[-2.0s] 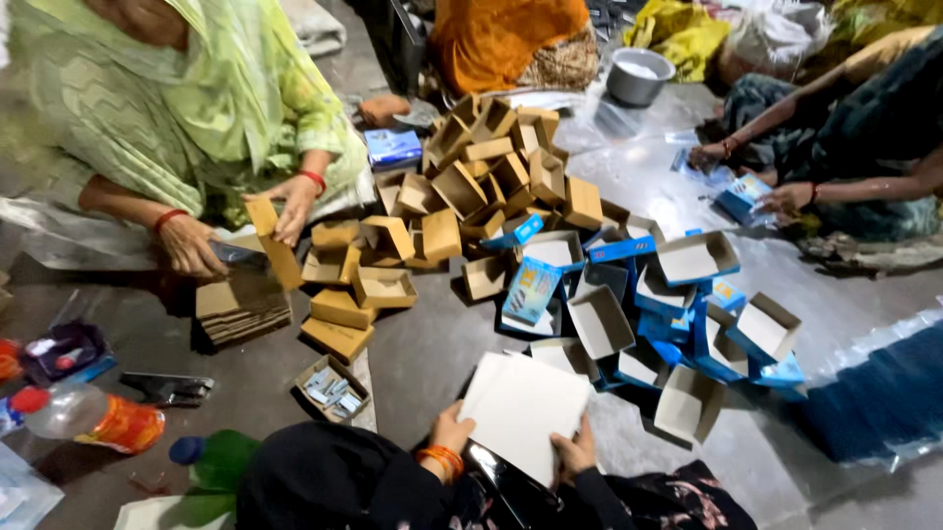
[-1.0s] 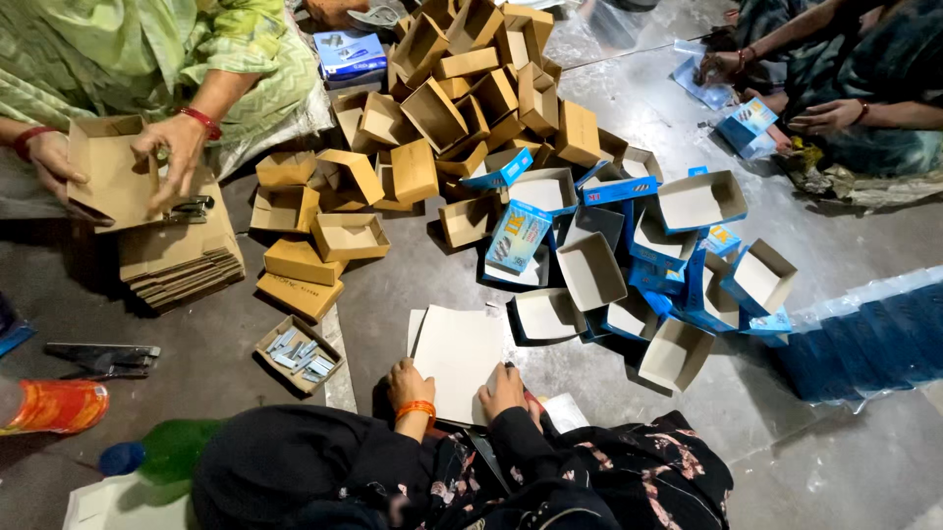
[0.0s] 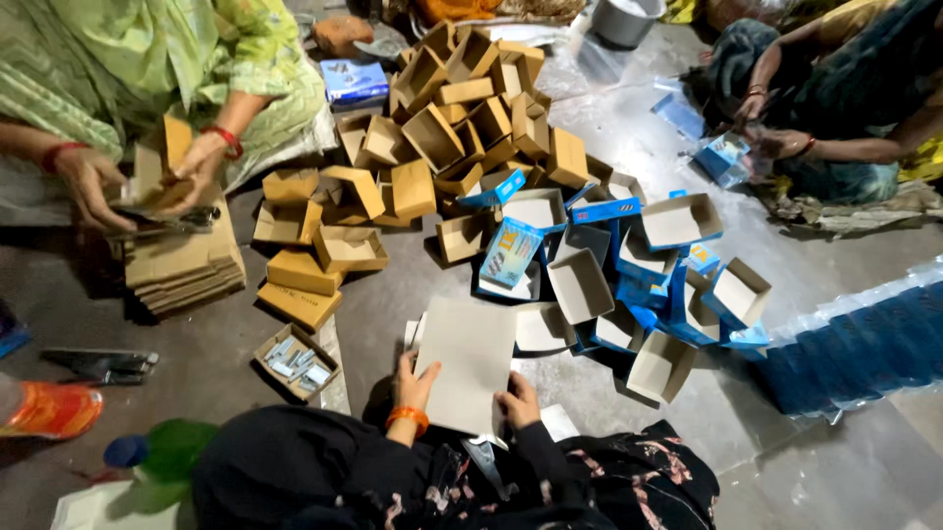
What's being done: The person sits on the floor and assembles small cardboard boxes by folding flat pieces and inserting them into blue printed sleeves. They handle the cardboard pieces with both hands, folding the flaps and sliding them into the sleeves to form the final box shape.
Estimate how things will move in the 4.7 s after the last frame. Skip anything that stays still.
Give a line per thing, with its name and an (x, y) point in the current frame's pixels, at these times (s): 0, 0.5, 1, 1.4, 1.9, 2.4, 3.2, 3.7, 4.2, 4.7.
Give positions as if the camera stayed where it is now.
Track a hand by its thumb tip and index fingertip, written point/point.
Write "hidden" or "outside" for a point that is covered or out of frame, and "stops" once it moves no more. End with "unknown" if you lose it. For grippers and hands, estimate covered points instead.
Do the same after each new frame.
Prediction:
blue and white box blank: (464, 365) (486, 377) (500, 396) (510, 440) (501, 438) (562, 423) (548, 446) (546, 457) (553, 463) (545, 472)
left hand: (438, 363)/(418, 350) (485, 405)/(483, 394) (497, 409)/(492, 400) (543, 432)/(532, 433) (511, 399)/(493, 398) (546, 412)/(548, 395) (564, 426)/(560, 415) (561, 454)/(540, 381) (529, 395)/(541, 383) (539, 411)/(539, 378)
right hand: (497, 390)/(495, 364) (506, 404)/(525, 372) (536, 403)/(531, 393) (516, 447)/(521, 434) (564, 463)/(574, 456) (605, 441)/(633, 407) (576, 430)/(581, 435) (575, 459)/(590, 433) (622, 424)/(632, 404) (593, 441)/(608, 400)

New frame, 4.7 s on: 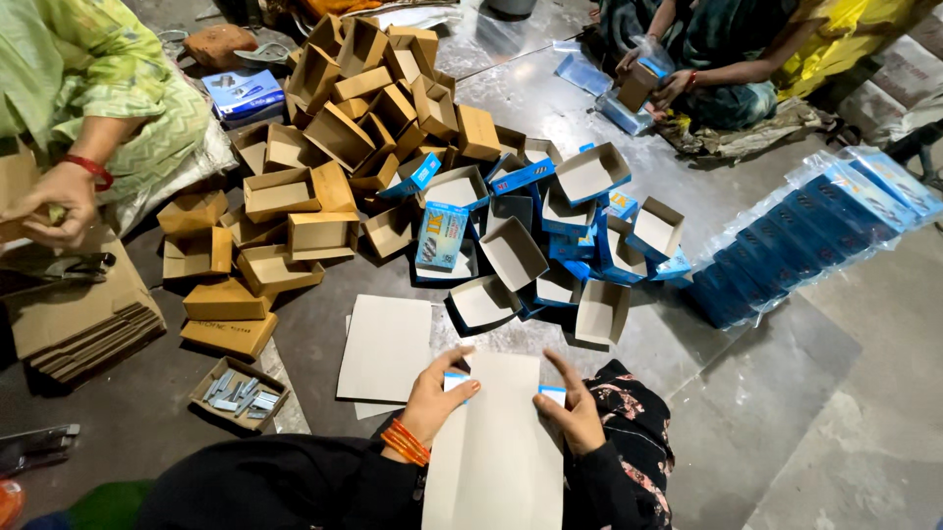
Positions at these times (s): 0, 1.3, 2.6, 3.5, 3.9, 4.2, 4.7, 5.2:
blue and white box blank: (497, 442) (528, 353) (507, 435) (500, 445) (510, 451) (518, 453) (516, 445) (507, 464)
left hand: (477, 386)/(473, 355) (468, 357)/(449, 319) (466, 382)/(472, 361) (455, 382)/(465, 360) (474, 382)/(478, 372) (478, 385)/(486, 379) (476, 379)/(487, 383) (485, 395)/(490, 384)
right hand: (538, 401)/(546, 360) (582, 355)/(576, 346) (562, 393)/(562, 367) (559, 396)/(550, 384) (560, 405)/(556, 385) (562, 405)/(558, 384) (586, 400)/(565, 399) (555, 413)/(547, 392)

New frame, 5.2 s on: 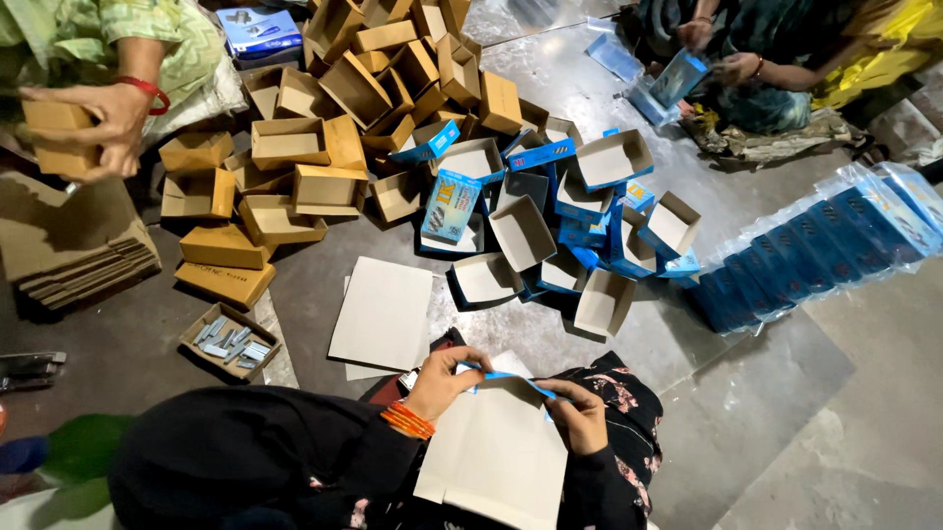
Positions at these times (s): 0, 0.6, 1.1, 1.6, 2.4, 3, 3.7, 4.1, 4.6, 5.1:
blue and white box blank: (495, 446) (477, 451) (481, 451) (456, 418) (495, 341) (502, 332) (518, 311) stops
blue and white box blank: hidden hidden hidden hidden (388, 312) (489, 361) (494, 404) (490, 410) (462, 412) (450, 401)
left hand: (483, 376)/(489, 366) (488, 388)/(489, 371) (490, 384)/(491, 370) (382, 341)/(363, 315) (362, 328)/(338, 306) (452, 362)/(457, 343) (465, 340)/(479, 353) (482, 344)/(479, 334) (525, 388)/(497, 386) (486, 400)/(493, 399)
right hand: (550, 402)/(543, 380) (524, 412)/(520, 401) (520, 414)/(515, 403) (511, 353)/(514, 333) (531, 353)/(537, 327) (528, 348)/(522, 334) (547, 383)/(524, 373) (516, 393)/(511, 384) (464, 415)/(476, 403) (495, 403)/(500, 392)

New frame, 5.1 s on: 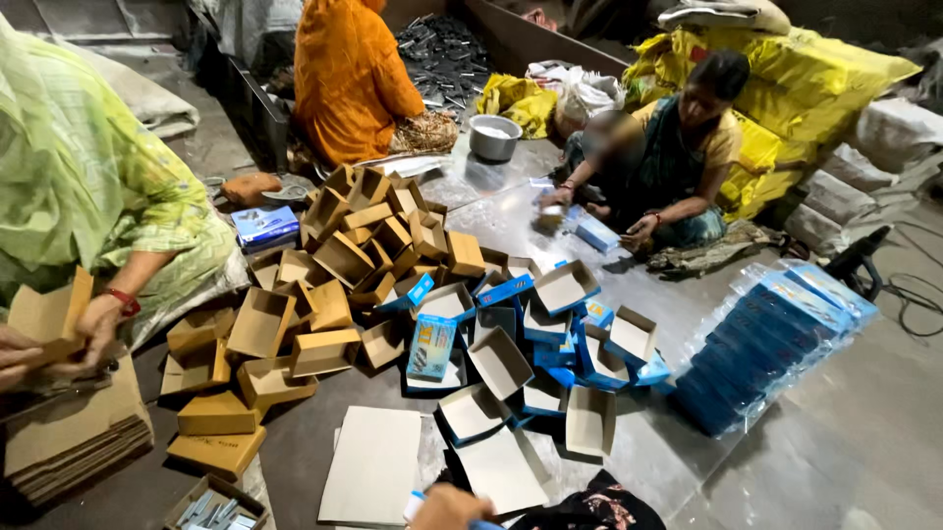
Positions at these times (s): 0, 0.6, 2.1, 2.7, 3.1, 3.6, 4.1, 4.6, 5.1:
blue and white box blank: (449, 518) (518, 486) outside (490, 485) (494, 505) (508, 527) outside outside outside
left hand: (484, 510)/(491, 509) (500, 472)/(493, 454) (510, 480)/(488, 483) (451, 429)/(416, 399) (458, 460)/(459, 438) (467, 463)/(474, 468) (467, 465)/(473, 458) (476, 458)/(478, 449) (483, 476)/(485, 457)
right hand: (494, 513)/(499, 501) (538, 489)/(541, 474) outside (545, 525)/outside (543, 489)/(542, 462) (559, 476)/(554, 447) (581, 495)/(575, 492) (562, 488)/(558, 466) (549, 495)/(546, 466)

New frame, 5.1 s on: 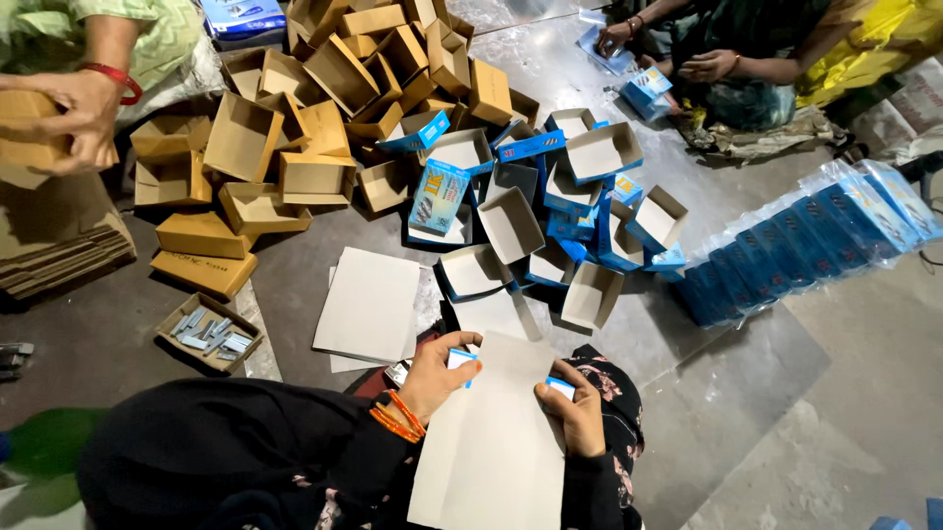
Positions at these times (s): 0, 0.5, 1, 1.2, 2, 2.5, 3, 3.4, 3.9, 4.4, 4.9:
blue and white box blank: (491, 434) (494, 438) (492, 441) (492, 443) (497, 447) (488, 434) (494, 459) (499, 345) (501, 409) (495, 430) (486, 426)
left hand: (480, 365)/(484, 345) (479, 370)/(493, 330) (471, 372)/(488, 348) (474, 374)/(489, 346) (488, 371)/(497, 375) (499, 387)/(514, 374) (515, 389)/(527, 365) (450, 342)/(425, 307) (465, 354)/(478, 338) (463, 386)/(472, 334) (459, 367)/(466, 331)
right hand: (542, 390)/(543, 361) (543, 394)/(547, 347) (539, 397)/(537, 358) (539, 400)/(533, 371) (563, 408)/(549, 401) (532, 410)/(523, 399) (517, 399)/(524, 408) (537, 383)/(529, 381) (566, 382)/(562, 348) (555, 401)/(558, 345) (548, 386)/(545, 356)

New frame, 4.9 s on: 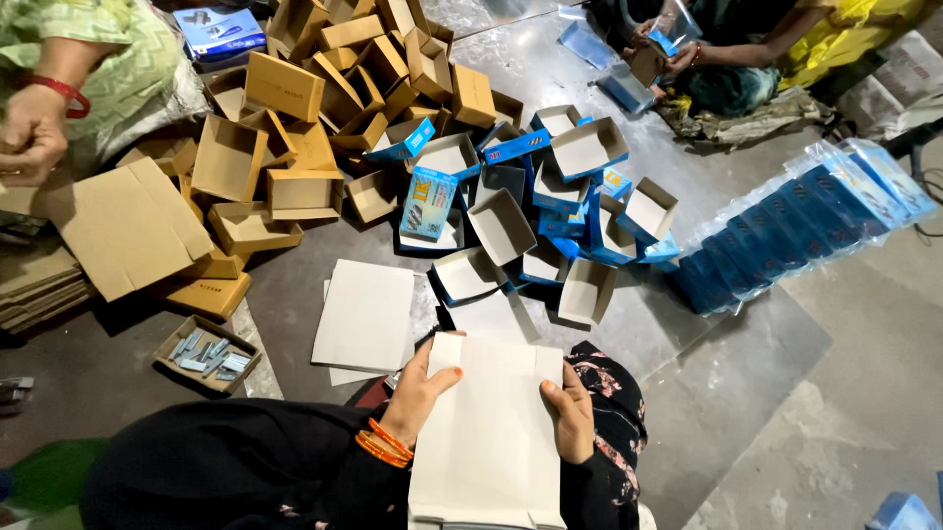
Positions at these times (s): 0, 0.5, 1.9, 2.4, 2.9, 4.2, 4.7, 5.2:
blue and white box blank: (488, 430) (493, 432) (482, 445) (485, 436) (488, 445) (501, 436) (498, 437) (495, 453)
left hand: (456, 372)/(462, 336) (466, 363)/(470, 343) (473, 365)/(475, 359) (467, 361)/(463, 361) (469, 362)/(476, 358) (472, 380)/(478, 352) (477, 379)/(481, 361) (468, 378)/(479, 381)
right hand: (548, 386)/(543, 356) (559, 390)/(558, 360) (562, 422)/(561, 408) (542, 392)/(538, 380) (550, 412)/(546, 394) (545, 394)/(540, 362) (549, 399)/(538, 370) (565, 408)/(543, 398)

